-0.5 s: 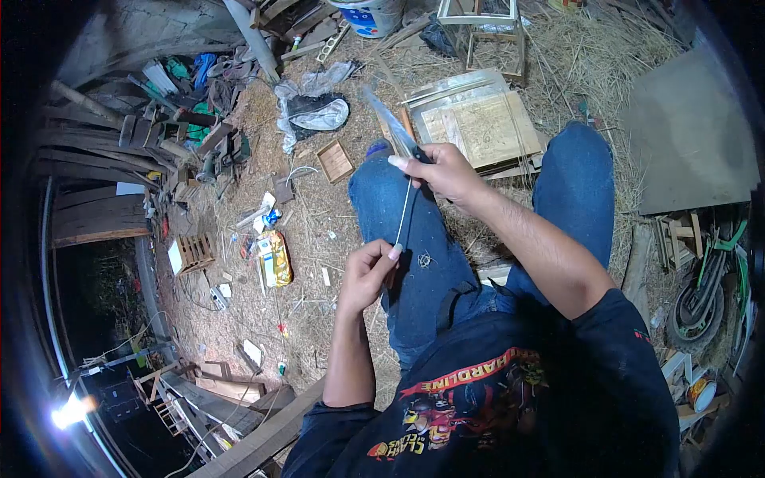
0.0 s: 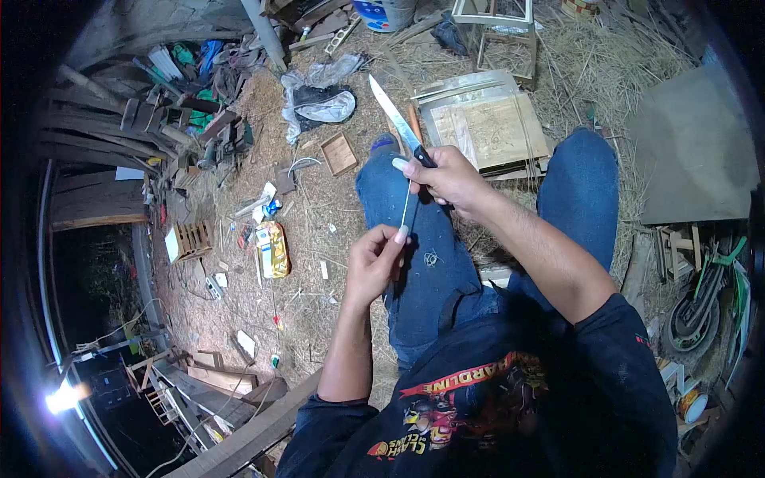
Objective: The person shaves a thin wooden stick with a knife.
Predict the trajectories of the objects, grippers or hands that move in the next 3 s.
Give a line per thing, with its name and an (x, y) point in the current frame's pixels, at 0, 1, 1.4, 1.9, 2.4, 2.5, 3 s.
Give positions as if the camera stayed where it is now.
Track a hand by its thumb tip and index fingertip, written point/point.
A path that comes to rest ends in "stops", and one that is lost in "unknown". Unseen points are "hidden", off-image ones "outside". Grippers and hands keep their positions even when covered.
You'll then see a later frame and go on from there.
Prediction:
knife with black handle: (403, 127) (388, 181) (389, 185) (384, 184) (387, 177) (386, 170) (391, 160)
thin wooden stick: (404, 217) (380, 236) stops
left hand: (404, 232)/(406, 244) (386, 190)/(392, 174) (389, 191)/(395, 172) (389, 194)/(395, 174) stops
right hand: (401, 165)/(413, 178) (427, 188)/(401, 181) (424, 191)/(405, 184) (423, 186)/(401, 177) (420, 184)/(398, 175) (420, 183)/(399, 171) (419, 177)/(399, 164)

